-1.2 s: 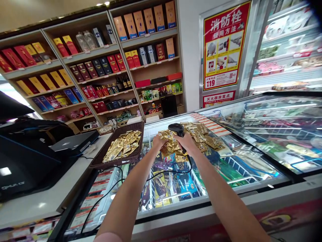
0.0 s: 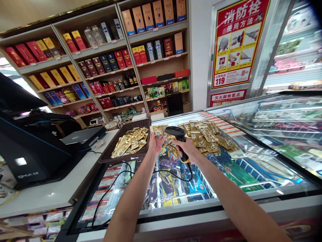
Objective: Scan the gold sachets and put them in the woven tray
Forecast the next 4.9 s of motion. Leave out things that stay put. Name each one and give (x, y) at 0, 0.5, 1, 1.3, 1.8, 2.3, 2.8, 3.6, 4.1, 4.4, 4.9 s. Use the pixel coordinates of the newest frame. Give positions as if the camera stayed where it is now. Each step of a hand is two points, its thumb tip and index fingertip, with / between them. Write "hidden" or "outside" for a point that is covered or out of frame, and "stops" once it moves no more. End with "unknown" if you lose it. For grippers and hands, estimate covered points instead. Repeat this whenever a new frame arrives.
black and yellow barcode scanner: (179, 138) (178, 138) (177, 139) (177, 138) (178, 140) (189, 133) (193, 130) (186, 133) (185, 134) (184, 134) (178, 141)
gold sachet: (159, 130) (159, 130) (159, 130) (160, 129) (130, 140) hidden hidden hidden hidden hidden hidden
gold sachet: hidden hidden hidden hidden hidden hidden (180, 150) (159, 139) (159, 139) (161, 138) (158, 136)
left hand: (152, 130)/(156, 129) (151, 132)/(156, 128) (151, 131)/(156, 129) (151, 131)/(156, 128) (122, 139)/(127, 133) (131, 137)/(127, 134) (186, 141)/(179, 143) (167, 140)/(164, 141) (150, 137)/(157, 136) (151, 138)/(159, 133) (149, 138)/(157, 132)
right hand: (171, 140)/(178, 145) (170, 141)/(176, 146) (169, 143)/(175, 147) (169, 143)/(176, 147) (171, 143)/(176, 147) (181, 134)/(186, 137) (186, 129)/(190, 133) (179, 134)/(184, 139) (177, 135)/(183, 140) (176, 136)/(182, 141) (171, 144)/(177, 148)

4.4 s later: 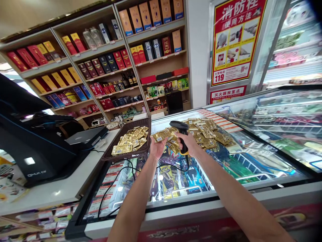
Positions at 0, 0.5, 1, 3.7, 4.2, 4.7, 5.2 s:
black and yellow barcode scanner: (182, 131) (176, 137) (175, 138) (182, 132) (179, 132) (174, 136) (173, 136)
gold sachet: hidden hidden hidden (162, 136) (157, 124) stops
left hand: (150, 136)/(159, 131) (149, 135)/(156, 130) (148, 136)/(155, 129) (158, 132)/(160, 133) (148, 124)/(150, 123) stops
right hand: (174, 133)/(179, 138) (169, 141)/(175, 145) (168, 144)/(175, 147) (175, 134)/(180, 138) (171, 135)/(177, 140) (166, 140)/(172, 143) (166, 141)/(171, 144)

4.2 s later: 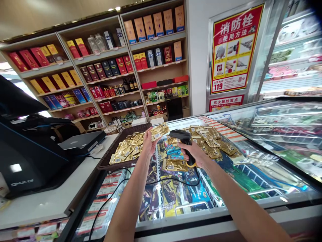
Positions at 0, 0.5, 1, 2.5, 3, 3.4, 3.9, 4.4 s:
black and yellow barcode scanner: (185, 141) (179, 144) (178, 145) (182, 144) (187, 140) (187, 140) (184, 142) (177, 147)
gold sachet: hidden hidden hidden hidden (176, 165) (169, 151) (159, 140) (156, 139)
right hand: (176, 144)/(182, 149) (171, 149)/(176, 152) (171, 150)/(176, 153) (174, 147)/(179, 151) (179, 142)/(184, 147) (178, 142)/(184, 147) (175, 145)/(181, 150) (170, 153)/(176, 157)

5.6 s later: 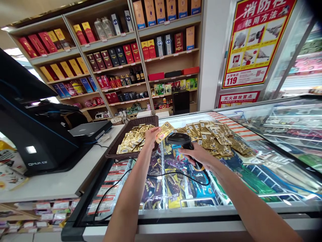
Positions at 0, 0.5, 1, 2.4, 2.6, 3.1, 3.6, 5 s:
black and yellow barcode scanner: (185, 144) (186, 143) (216, 128) (202, 131) (197, 134) (193, 137) (192, 138) (229, 123)
gold sachet: (164, 131) (152, 127) hidden hidden hidden hidden hidden hidden
left hand: (163, 128)/(161, 128) (150, 125)/(149, 125) (143, 120)/(140, 118) (164, 129)/(165, 127) (161, 128)/(165, 126) (158, 127)/(164, 124) (158, 127)/(164, 124) (194, 124)/(192, 125)
right hand: (177, 150)/(185, 154) (179, 147)/(186, 151) (205, 130)/(211, 132) (193, 133)/(198, 137) (189, 136)/(195, 142) (184, 140)/(189, 145) (183, 142)/(190, 146) (217, 122)/(215, 126)

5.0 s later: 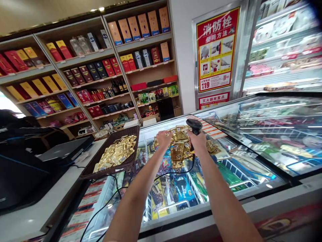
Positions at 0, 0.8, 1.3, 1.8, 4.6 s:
black and yellow barcode scanner: (194, 128) (184, 132) (169, 141) (169, 142) (177, 138)
gold sachet: (166, 137) (159, 140) (151, 139) (151, 138) hidden
left hand: (169, 132)/(167, 134) (157, 137)/(155, 135) (144, 141)/(145, 139) (144, 141)/(145, 139) (154, 138)/(151, 140)
right hand: (185, 129)/(185, 132) (176, 135)/(179, 136) (162, 145)/(169, 149) (161, 147)/(168, 151) (169, 139)/(175, 143)

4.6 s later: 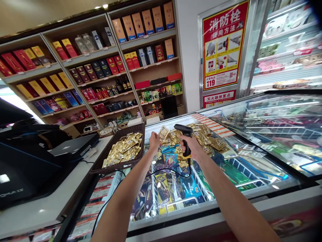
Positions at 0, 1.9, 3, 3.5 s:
black and yellow barcode scanner: (185, 134) (182, 138) (186, 135) (176, 141)
gold sachet: hidden hidden (168, 138) (154, 135)
left hand: (160, 135)/(158, 137) (119, 146)/(117, 145) (165, 138)/(164, 138) (150, 139)/(147, 140)
right hand: (178, 135)/(183, 140) (174, 141)/(181, 144) (179, 136)/(184, 140) (169, 144)/(176, 150)

